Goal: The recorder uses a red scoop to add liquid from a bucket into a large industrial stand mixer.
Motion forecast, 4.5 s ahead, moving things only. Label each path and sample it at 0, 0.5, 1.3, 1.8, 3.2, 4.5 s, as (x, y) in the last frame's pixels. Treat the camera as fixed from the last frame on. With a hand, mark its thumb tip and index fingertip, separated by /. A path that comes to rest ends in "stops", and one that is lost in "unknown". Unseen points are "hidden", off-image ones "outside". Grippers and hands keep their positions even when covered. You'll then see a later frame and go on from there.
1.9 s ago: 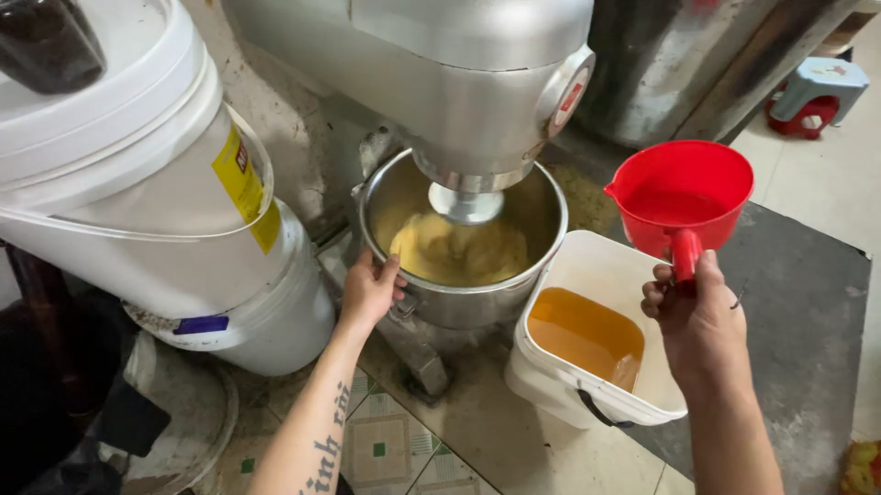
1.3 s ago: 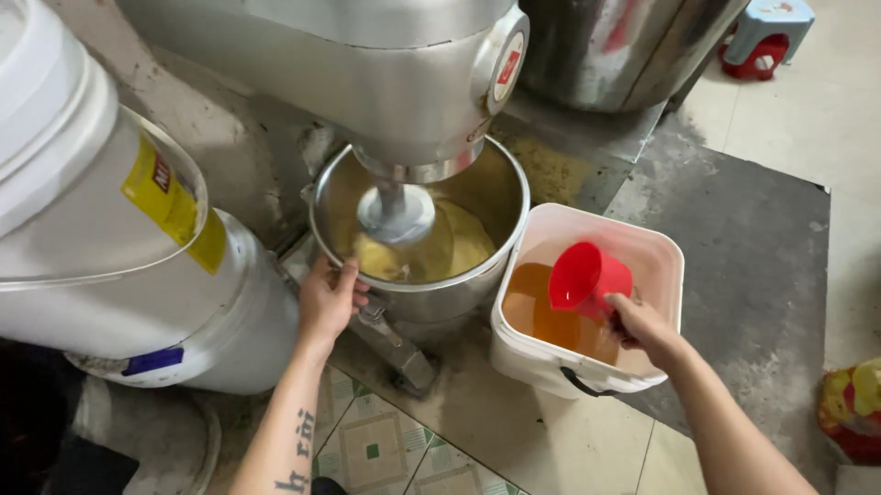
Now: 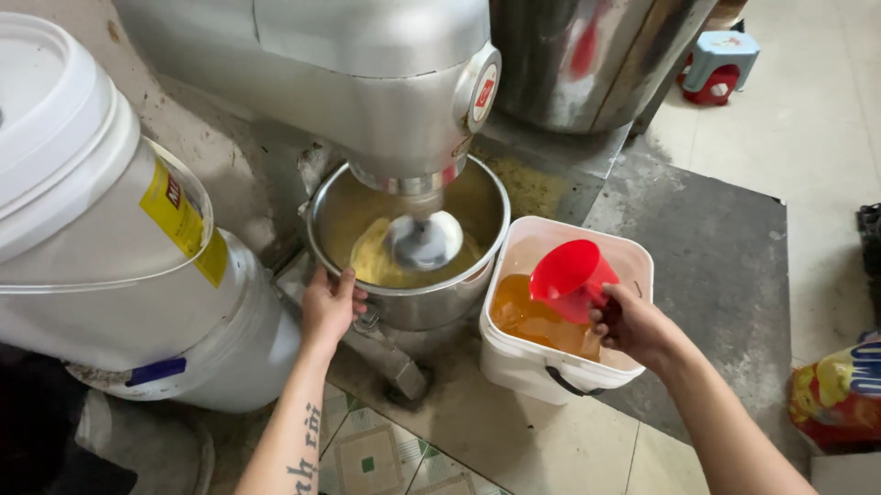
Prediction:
red plastic scoop: (574, 281) (602, 231) (613, 198) (599, 192) (557, 191) (568, 196)
left hand: (349, 272)/(344, 277) (357, 276)/(352, 283) (359, 281)/(354, 270) (357, 281)/(357, 278) (359, 278)/(325, 263) (358, 279)/(323, 265)
right hand: (601, 281)/(596, 304) (628, 257)/(604, 274) (632, 253)/(604, 248) (616, 257)/(588, 248) (570, 262)/(560, 252) (593, 256)/(566, 250)

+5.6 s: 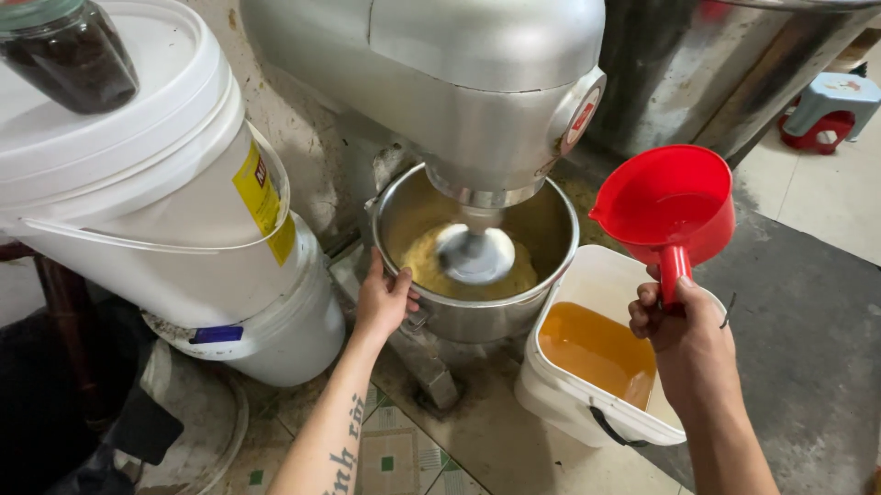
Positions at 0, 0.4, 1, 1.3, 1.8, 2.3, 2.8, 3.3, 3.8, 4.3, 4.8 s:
red plastic scoop: (668, 209) (667, 208) (646, 205) (636, 206) (629, 204) (630, 204) (632, 204) (645, 207) (657, 211) (655, 210) (651, 208)
right hand: (682, 281)/(652, 271) (679, 282)/(651, 270) (656, 287)/(633, 270) (645, 285)/(625, 273) (638, 284)/(620, 273) (638, 286)/(622, 273) (640, 286)/(623, 275) (663, 280)/(632, 270) (673, 284)/(643, 273) (672, 284)/(642, 273) (667, 284)/(636, 270)

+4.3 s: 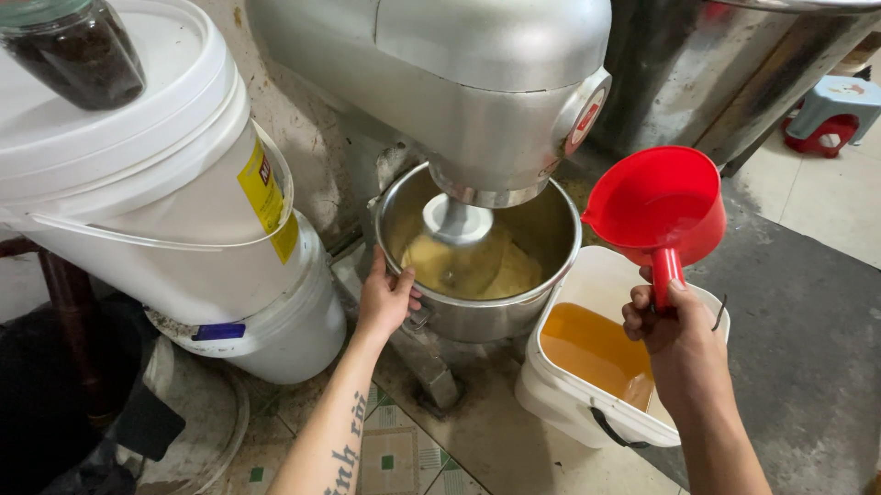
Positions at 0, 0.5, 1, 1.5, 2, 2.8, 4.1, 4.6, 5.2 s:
red plastic scoop: (657, 209) (653, 207) (645, 205) (635, 205) (631, 205) (632, 202) (661, 208) stops
right hand: (674, 284)/(644, 273) (669, 284)/(638, 269) (661, 286)/(634, 273) (645, 287)/(626, 276) (641, 288)/(625, 277) (639, 289)/(624, 275) (677, 284)/(647, 271) stops

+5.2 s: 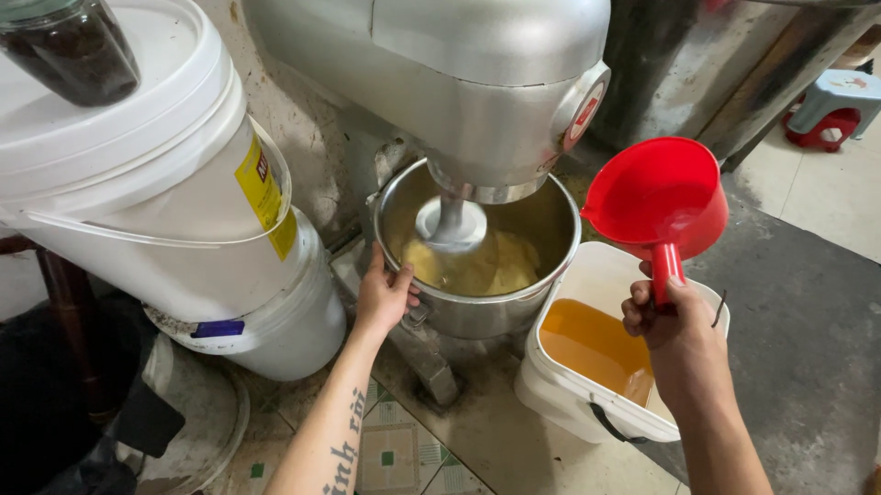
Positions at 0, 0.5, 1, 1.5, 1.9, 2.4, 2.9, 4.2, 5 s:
red plastic scoop: (658, 202) (641, 201) (633, 202) (631, 202) (632, 203) (633, 200) (638, 205) (661, 201) (660, 198)
right hand: (673, 281)/(644, 268) (653, 287)/(632, 271) (643, 287)/(625, 276) (640, 288)/(624, 274) (640, 287)/(625, 276) (641, 286)/(626, 273) (659, 283)/(629, 270) (680, 277)/(650, 266) (672, 281)/(646, 267)

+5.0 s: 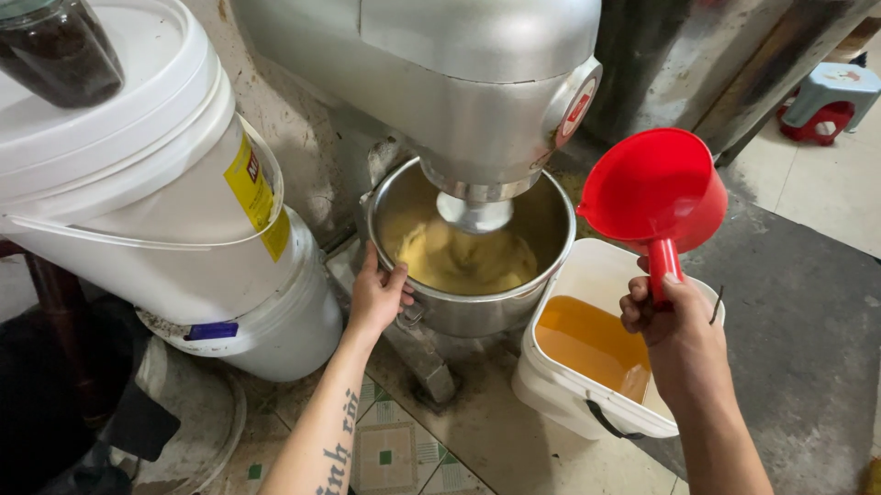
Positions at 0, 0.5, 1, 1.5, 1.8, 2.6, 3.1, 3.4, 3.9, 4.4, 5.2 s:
red plastic scoop: (655, 195) (636, 198) (627, 196) (626, 195) (626, 195) (627, 195) (650, 201) (666, 198) (666, 202) (664, 201) (644, 196)
right hand: (668, 279)/(642, 265) (648, 285)/(629, 268) (638, 283)/(621, 268) (636, 283)/(622, 270) (635, 283)/(622, 272) (635, 284)/(622, 273) (671, 274)/(638, 265) (684, 273)/(651, 259) (688, 276)/(652, 261) (686, 277)/(653, 264) (656, 283)/(632, 266)

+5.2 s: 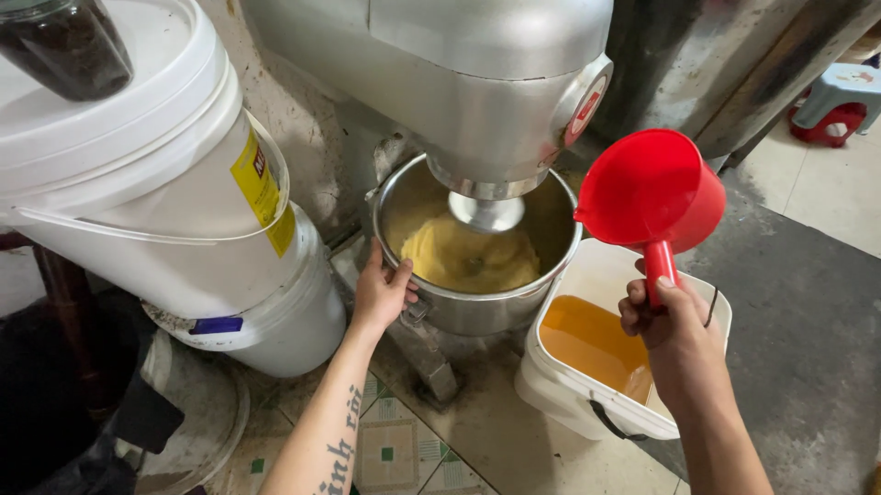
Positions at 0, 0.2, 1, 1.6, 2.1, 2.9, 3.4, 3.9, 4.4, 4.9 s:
red plastic scoop: (652, 195) (645, 195) (626, 198) (629, 196) (630, 195) (678, 200) (683, 201) (676, 200) (669, 194) (637, 197)
right hand: (663, 284)/(639, 266) (654, 287)/(635, 269) (637, 286)/(621, 271) (638, 287)/(623, 270) (638, 288)/(624, 270) (699, 273)/(660, 259) (703, 273)/(665, 258) (697, 274)/(662, 259) (682, 277)/(655, 264) (649, 286)/(632, 270)

